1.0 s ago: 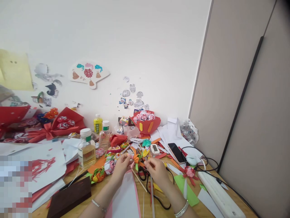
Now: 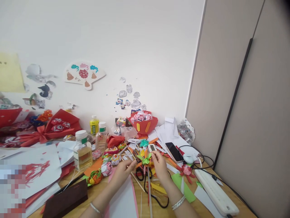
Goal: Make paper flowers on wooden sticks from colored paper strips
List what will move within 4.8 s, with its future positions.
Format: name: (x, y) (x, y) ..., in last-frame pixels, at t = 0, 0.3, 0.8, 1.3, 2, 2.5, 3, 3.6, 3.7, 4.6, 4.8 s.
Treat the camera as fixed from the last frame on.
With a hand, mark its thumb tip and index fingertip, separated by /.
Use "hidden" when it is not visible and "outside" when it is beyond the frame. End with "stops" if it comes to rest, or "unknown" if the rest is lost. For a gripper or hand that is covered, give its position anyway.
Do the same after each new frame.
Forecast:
orange and green paper flower: (145, 158) (140, 170) (139, 173) (139, 168) (140, 169) (140, 169) (139, 185) (139, 182) (139, 182) (138, 180) (138, 183)
left hand: (137, 161)/(135, 170) (139, 165)/(140, 164) (140, 168)/(140, 167) (139, 165)/(141, 163) (139, 165)/(138, 165) (139, 166)/(138, 167) (144, 175)/(137, 175) (140, 176)/(139, 175) (139, 177)/(139, 176) (138, 175)/(138, 174) (137, 180)/(137, 179)
right hand: (152, 154)/(149, 155) (144, 162)/(142, 164) (143, 165)/(139, 165) (143, 166)/(141, 163) (143, 165)/(141, 165) (143, 166)/(142, 167) (140, 177)/(143, 174) (142, 177)/(140, 173) (142, 178)/(140, 173) (144, 176)/(142, 176) (143, 179)/(141, 180)

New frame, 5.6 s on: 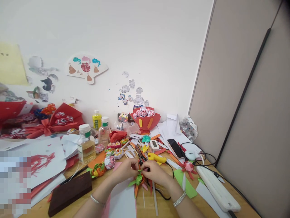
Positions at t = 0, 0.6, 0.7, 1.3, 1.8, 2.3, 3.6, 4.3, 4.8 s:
orange and green paper flower: (139, 177) (139, 175) (139, 175) (137, 176) (138, 176) (138, 175) (137, 173) stops
left hand: (136, 173)/(137, 173) (136, 170)/(138, 171) (136, 171)/(138, 171) (141, 164)/(139, 167) (140, 167)/(137, 168) (141, 164)/(137, 166) (139, 162)/(137, 165) (140, 160)/(136, 164) (140, 160)/(136, 163)
right hand: (144, 173)/(142, 175) (145, 170)/(142, 170) (146, 171)/(142, 170) (143, 171)/(138, 170) (144, 170)/(138, 172) (146, 170)/(137, 172) (145, 168)/(136, 170) stops

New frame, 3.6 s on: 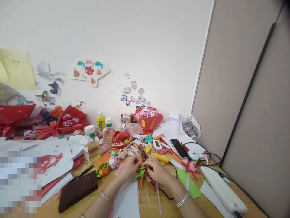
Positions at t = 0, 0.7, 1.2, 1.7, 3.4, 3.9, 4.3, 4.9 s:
orange and green paper flower: (141, 173) (141, 171) (141, 171) (141, 166) (134, 151) (134, 152) stops
yellow hot glue gun: (160, 158) (160, 158) (160, 158) (160, 158) (156, 151) (161, 148) (161, 148) (158, 151)
left hand: (143, 162)/(140, 165) (143, 160)/(140, 163) (144, 159)/(140, 163) (143, 157)/(140, 161) (138, 154)/(135, 149) stops
right hand: (149, 168)/(140, 169) (148, 167)/(139, 168) (147, 167)/(139, 169) (149, 162)/(145, 160) (157, 155)/(156, 149) (156, 151)/(160, 146) (155, 154)/(159, 147) (155, 157)/(158, 148)

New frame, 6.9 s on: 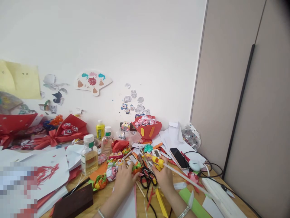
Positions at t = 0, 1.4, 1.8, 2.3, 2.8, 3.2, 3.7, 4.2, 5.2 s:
yellow hot glue gun: (157, 162) (150, 170) (154, 174) (155, 174) (155, 173) (155, 173) (150, 168) (156, 164) (153, 169)
beaded bracelet: hidden hidden hidden hidden outside (186, 174) (179, 178) stops
left hand: (137, 169)/(134, 164) (153, 182)/(151, 186) (153, 182)/(150, 184) (153, 183)/(151, 185) (153, 184)/(151, 187) (151, 183)/(150, 186) (151, 184)/(156, 176) (135, 173)/(133, 171) (134, 168)/(136, 162)
right hand: (156, 165)/(157, 158) (152, 173)/(151, 169) unknown

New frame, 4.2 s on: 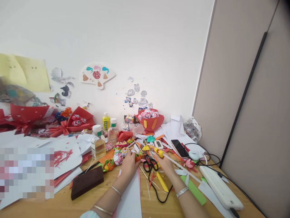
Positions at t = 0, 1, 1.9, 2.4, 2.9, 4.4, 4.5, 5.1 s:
orange and green paper flower: (138, 157) (140, 150) (141, 150) (141, 153) (137, 156) stops
yellow hot glue gun: (158, 152) (155, 156) (156, 157) (154, 158) (158, 154) stops
left hand: (139, 160)/(137, 158) (137, 155)/(139, 150) (139, 154)/(139, 150) (142, 156)/(142, 151) (155, 171)/(156, 157) (150, 167)/(155, 156) (150, 167)/(155, 156) (148, 166)/(154, 156)
right hand: (156, 153)/(154, 152) (151, 157)/(156, 160) (152, 158)/(155, 161) (155, 156)/(155, 154) (162, 154)/(159, 152) (161, 156)/(159, 153) stops

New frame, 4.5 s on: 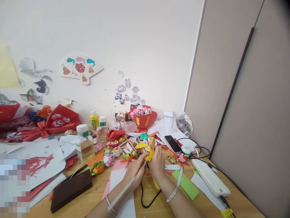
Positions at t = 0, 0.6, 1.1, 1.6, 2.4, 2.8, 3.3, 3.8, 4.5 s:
yellow hot glue gun: (150, 152) (150, 152) (152, 150) (151, 150) (150, 151) (150, 151) (150, 151) (156, 150) (151, 151)
left hand: (144, 166)/(148, 154) (141, 165)/(147, 154) (141, 160)/(143, 162) (144, 160)/(144, 171) (143, 160)/(147, 152) (143, 161)/(147, 152) (144, 160)/(147, 153) (143, 156)/(138, 144) (150, 166)/(150, 170)
right hand: (154, 154)/(153, 150) (154, 154)/(153, 150) (155, 154)/(154, 148) (156, 153)/(153, 149) (156, 153)/(153, 149) (155, 153)/(153, 150) (155, 154)/(153, 150) (156, 144)/(150, 151) unknown

